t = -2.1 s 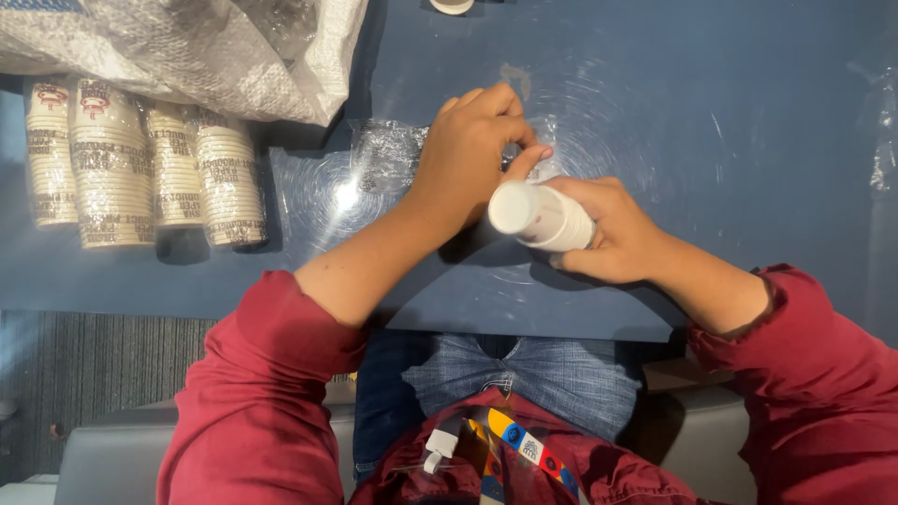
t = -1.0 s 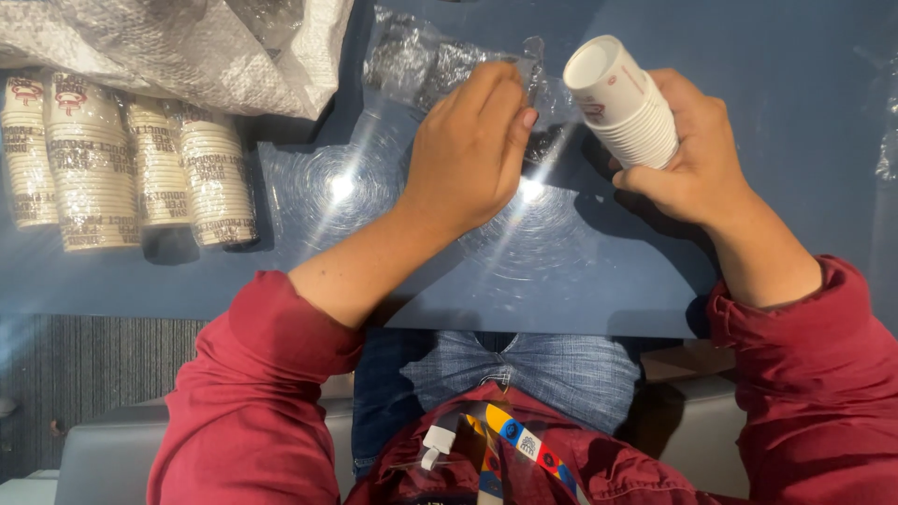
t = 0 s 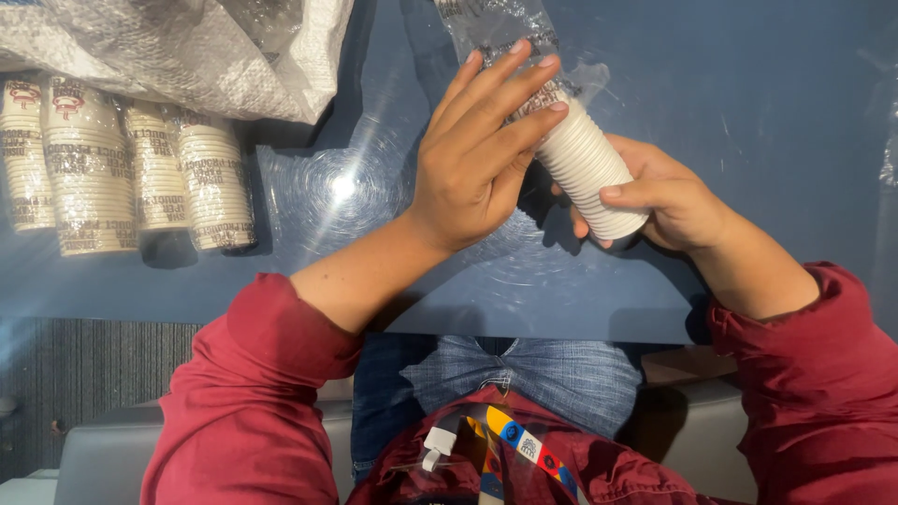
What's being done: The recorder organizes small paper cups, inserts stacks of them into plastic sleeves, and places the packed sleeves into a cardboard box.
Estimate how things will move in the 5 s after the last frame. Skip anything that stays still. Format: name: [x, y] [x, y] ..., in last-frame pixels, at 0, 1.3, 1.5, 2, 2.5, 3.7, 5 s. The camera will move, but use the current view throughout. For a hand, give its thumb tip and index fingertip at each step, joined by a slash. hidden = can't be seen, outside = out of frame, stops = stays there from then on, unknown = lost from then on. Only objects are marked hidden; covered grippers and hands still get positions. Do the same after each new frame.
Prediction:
tall stack of white paper cups: [578, 157] [559, 134] [555, 136] [578, 122] [588, 108] [578, 135] [545, 154]
clear printed plastic sleeve: [505, 39] [551, 69] [549, 79] [576, 91] [583, 88] [557, 109] [542, 151]
left hand: [541, 137]/[565, 114] [560, 162]/[555, 103] [557, 160]/[554, 100] [580, 198]/[569, 120] [574, 199]/[526, 148] [549, 225]/[519, 182] [499, 132]/[516, 63]
right hand: [605, 190]/[560, 157] [593, 177]/[603, 107] [563, 237]/[592, 106] [569, 188]/[584, 136] [598, 164]/[626, 123] [596, 172]/[611, 132] [574, 199]/[576, 164]

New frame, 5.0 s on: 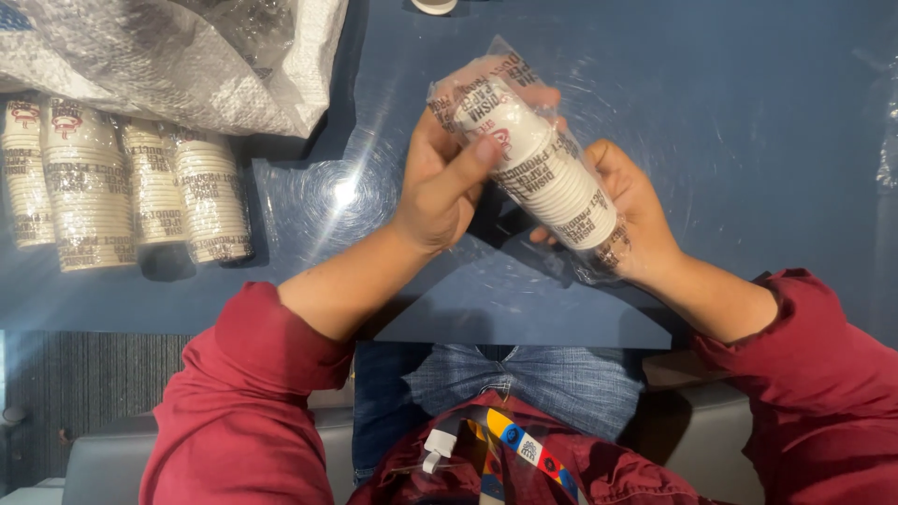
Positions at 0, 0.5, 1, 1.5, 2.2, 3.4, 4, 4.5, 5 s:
tall stack of white paper cups: [540, 164] [561, 159] [551, 154] [500, 121] [511, 131] [563, 139] [562, 141] [573, 136] [552, 136]
clear printed plastic sleeve: [537, 161] [558, 154] [557, 160] [513, 138] [514, 139] [563, 139] [562, 141] [573, 136] [552, 136]
left hand: [492, 144]/[509, 77] [565, 212]/[551, 154] [573, 225]/[552, 154] [522, 166]/[503, 113] [505, 145]/[528, 133] [584, 258]/[510, 103] [566, 236]/[516, 111] [555, 243]/[517, 113] [558, 220]/[509, 125]
right hand: [570, 207]/[573, 172] [557, 210]/[557, 182] [578, 202]/[573, 195] [613, 218]/[631, 168] [576, 256]/[573, 250] [560, 219]/[578, 159] [574, 230]/[579, 179] [578, 216]/[592, 180] [570, 246]/[572, 199]

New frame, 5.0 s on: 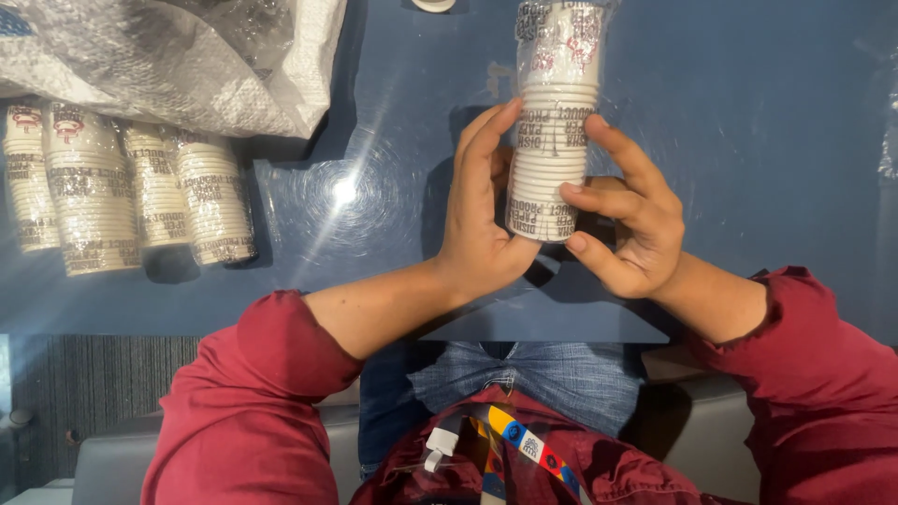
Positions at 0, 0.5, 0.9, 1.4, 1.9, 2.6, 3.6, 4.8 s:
tall stack of white paper cups: [553, 123] [548, 125] [405, 247] [211, 241] [179, 205] [162, 196] [201, 160] [201, 160]
clear printed plastic sleeve: [553, 123] [548, 125] [405, 247] [211, 241] [179, 205] [162, 196] [201, 160] [201, 160]
left hand: [559, 209]/[509, 112] [550, 232]/[488, 128] [399, 354]/[354, 274] [234, 323]/[182, 271] [197, 289]/[176, 269] [192, 275]/[173, 271] [464, 184]/[450, 164] [544, 241]/[515, 137]
right hand: [571, 235]/[573, 187] [553, 243]/[569, 187] [452, 330]/[433, 301] [286, 301]/[210, 278] [242, 269]/[187, 244] [234, 295]/[191, 268] [536, 232]/[539, 185] [520, 285]/[542, 173]

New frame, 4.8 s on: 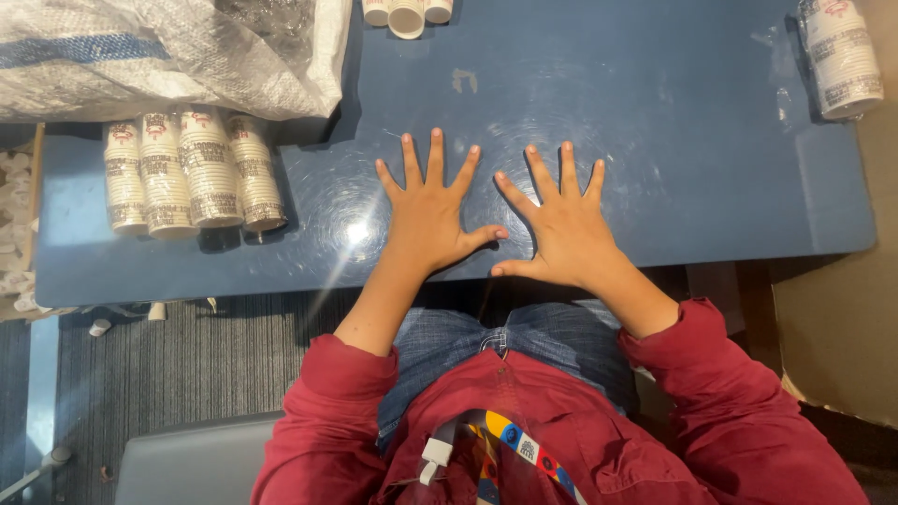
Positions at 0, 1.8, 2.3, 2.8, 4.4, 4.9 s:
right hand: [491, 274]/[499, 176] outside outside outside unknown

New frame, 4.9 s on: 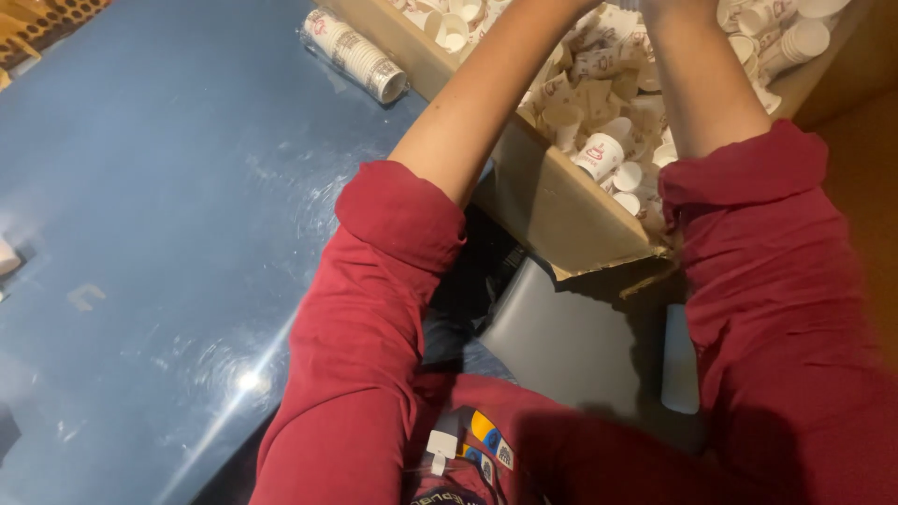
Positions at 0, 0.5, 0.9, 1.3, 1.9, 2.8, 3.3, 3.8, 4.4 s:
handful of loose paper cups: hidden [357, 125] [211, 135] [210, 158] [212, 186] [203, 190] stops
short stack of paper cups: hidden hidden hidden [44, 259] [44, 259] [44, 259] [73, 244] [53, 248] [113, 265]
few nested paper cups: hidden hidden hidden hidden hidden hidden hidden [215, 109] [215, 134]

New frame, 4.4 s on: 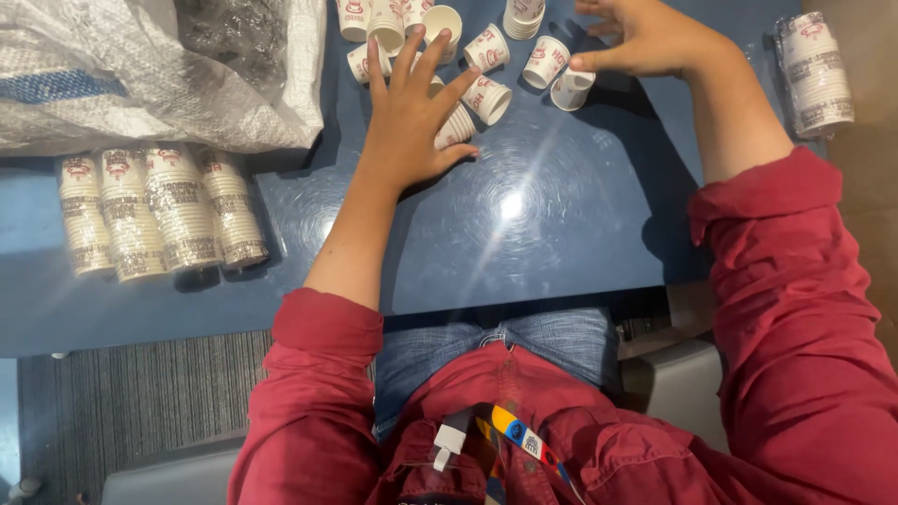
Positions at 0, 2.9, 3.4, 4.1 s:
short stack of paper cups: [453, 126] [516, 290] [516, 290] [381, 194]

